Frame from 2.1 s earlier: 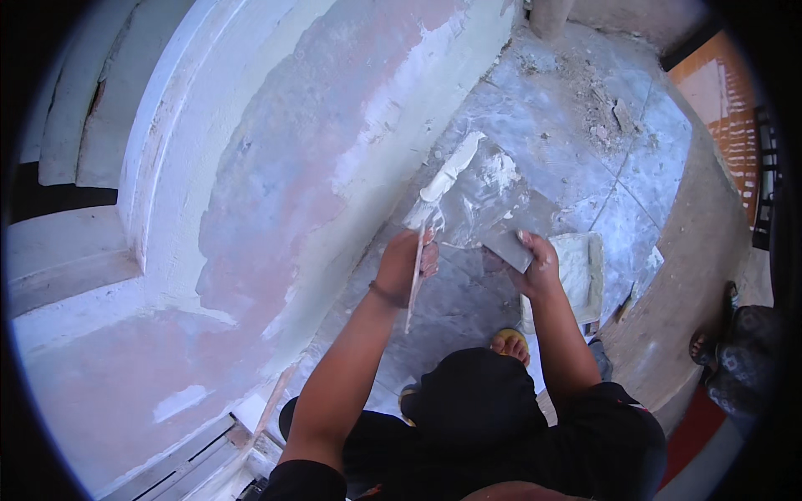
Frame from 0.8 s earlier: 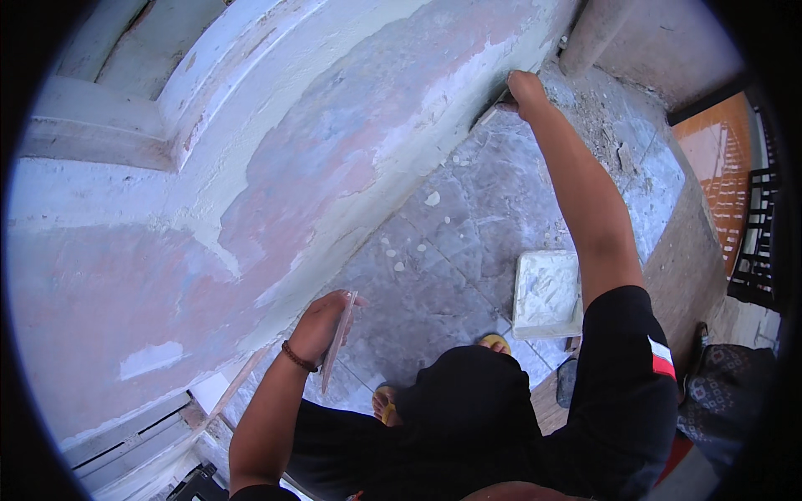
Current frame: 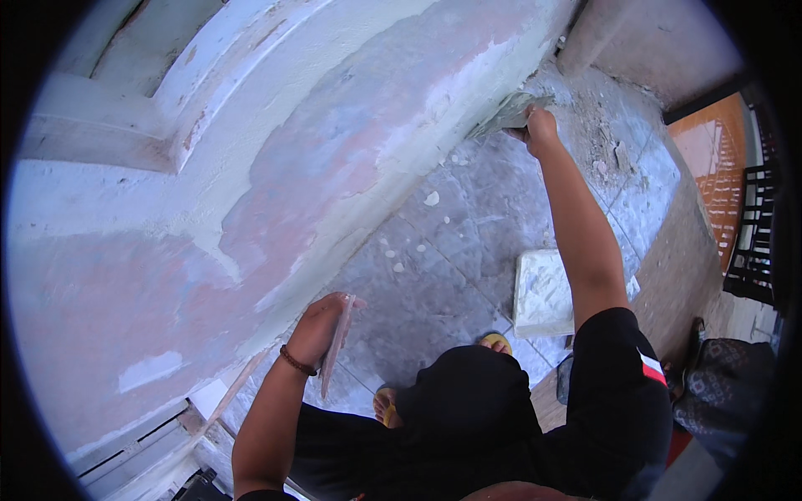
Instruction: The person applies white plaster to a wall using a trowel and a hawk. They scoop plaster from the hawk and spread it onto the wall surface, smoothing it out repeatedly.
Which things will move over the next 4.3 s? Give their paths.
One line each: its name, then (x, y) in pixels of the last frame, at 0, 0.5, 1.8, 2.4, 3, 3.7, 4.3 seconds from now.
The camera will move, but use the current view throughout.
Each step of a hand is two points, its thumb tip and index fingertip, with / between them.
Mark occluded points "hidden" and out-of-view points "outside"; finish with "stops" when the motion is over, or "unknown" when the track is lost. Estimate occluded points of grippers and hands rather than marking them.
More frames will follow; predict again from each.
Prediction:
large grey metal plastering blade: (509, 115) (511, 88) (470, 144) (459, 133) (567, 107) (431, 183) (417, 176)
small pink plastic scraper: (337, 343) (345, 341) (353, 340) (358, 340) (374, 328) (357, 338) (373, 339)
left hand: (342, 296)/(360, 307) (350, 294)/(366, 304) (355, 294)/(370, 306) (362, 295)/(375, 304) (380, 286)/(385, 295) (355, 298)/(359, 304) (371, 303)/(374, 303)
right hand: (524, 108)/(515, 105) (534, 71)/(525, 70) (482, 132)/(473, 131) (475, 101)/(467, 107) (623, 127)/(600, 114) (435, 173)/(428, 169) (428, 151)/(420, 149)

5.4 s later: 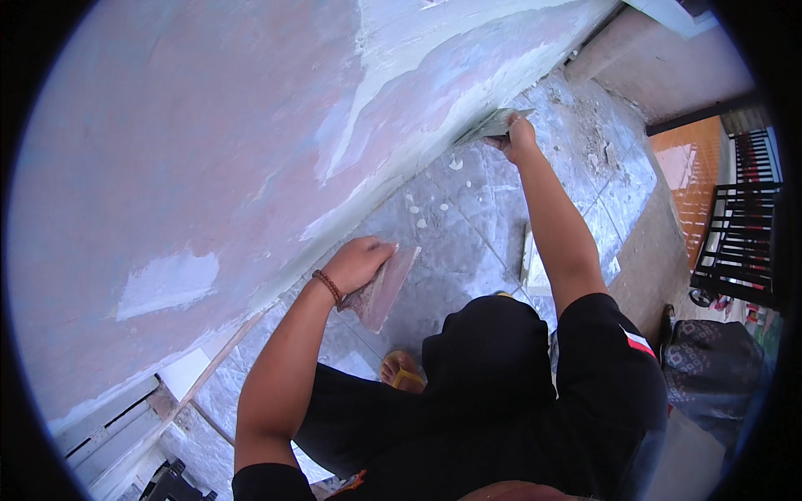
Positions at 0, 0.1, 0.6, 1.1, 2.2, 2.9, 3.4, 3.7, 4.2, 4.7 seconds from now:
large grey metal plastering blade: (491, 127) (486, 122) (529, 77) (528, 119) (562, 106) (553, 65) (601, 82) (477, 205) (418, 187) (409, 177)
small pink plastic scraper: (386, 287) (386, 286) (407, 270) (388, 284) (382, 279) (390, 278) (411, 285) (409, 308) (390, 343) (392, 357)
left hand: (392, 247)/(384, 255) (392, 246)/(385, 252) (417, 230)/(409, 240) (398, 241)/(391, 256) (393, 236)/(387, 249) (400, 237)/(394, 249) (424, 240)/(414, 254) (417, 271)/(411, 276) (392, 305)/(379, 306) (394, 319)/(383, 316)
right hand: (507, 118)/(494, 114) (505, 108)/(493, 107) (565, 60)/(545, 57) (546, 117)/(534, 115) (583, 111)/(572, 106) (576, 55)/(564, 54) (634, 120)/(622, 105) (504, 218)/(494, 210) (429, 181)/(420, 177) (424, 157)/(417, 152)

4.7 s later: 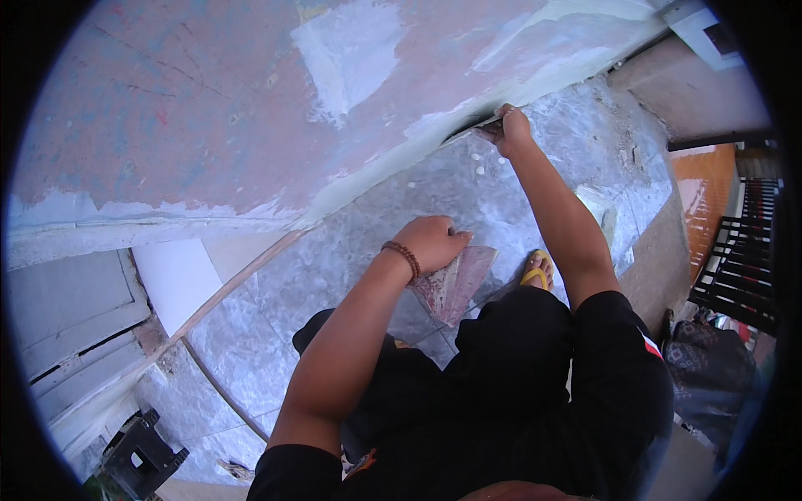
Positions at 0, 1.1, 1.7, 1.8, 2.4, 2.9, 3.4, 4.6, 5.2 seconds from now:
large grey metal plastering blade: (476, 127) (528, 165) (512, 105) (519, 95) (483, 174) (452, 146) (573, 98) (578, 92) (595, 118)
small pink plastic scraper: (454, 281) (433, 244) (412, 246) (418, 247) (402, 244) (386, 248) (400, 239) (399, 235) (393, 236)
left hand: (467, 236)/(447, 240) (438, 211)/(422, 214) (419, 212)/(403, 219) (425, 212)/(409, 218) (408, 212)/(391, 219) (385, 215)/(374, 221) (407, 209)/(392, 215) stops
right hand: (495, 111)/(487, 107) (550, 163)/(538, 156) (534, 87)/(523, 88) (544, 76)/(533, 78) (502, 181)/(492, 174) (467, 137)/(455, 132) (634, 141)/(606, 103) (606, 114)/(599, 109) (602, 142)/(604, 137)

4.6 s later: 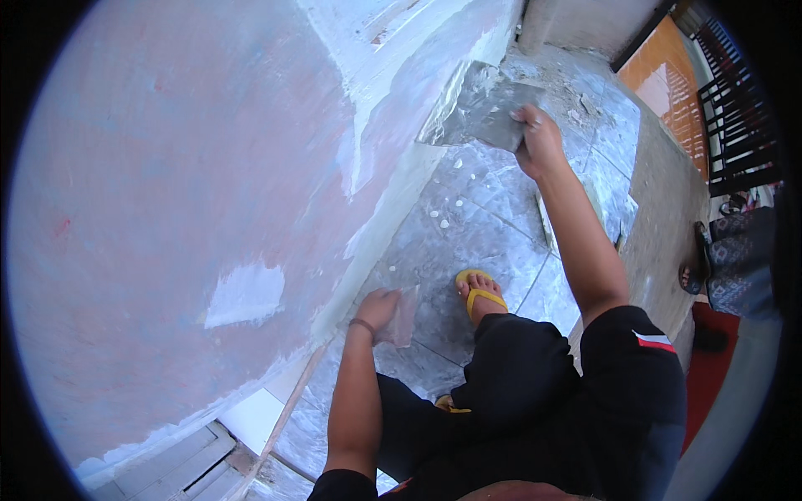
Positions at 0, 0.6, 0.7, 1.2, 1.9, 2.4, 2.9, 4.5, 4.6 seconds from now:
large grey metal plastering blade: (479, 108) (517, 111) (520, 87) (486, 91) (427, 216) (607, 223) (699, 312) hidden hidden
small pink plastic scraper: (400, 316) (397, 317) (396, 319) (397, 326) (402, 320) (443, 256) (532, 234) outside outside
left hand: (399, 290)/(394, 297) (398, 293)/(394, 298) (399, 295)/(394, 300) (397, 299)/(392, 306) (408, 296)/(402, 299) (438, 238)/(447, 242) (515, 229)/(523, 223) outside outside
right hand: (516, 111)/(509, 109) (536, 130)/(536, 123) (533, 112)/(532, 103) (500, 125)/(494, 109) (468, 249)/(465, 234) (621, 266)/(618, 248) (698, 346)/(700, 333) unknown

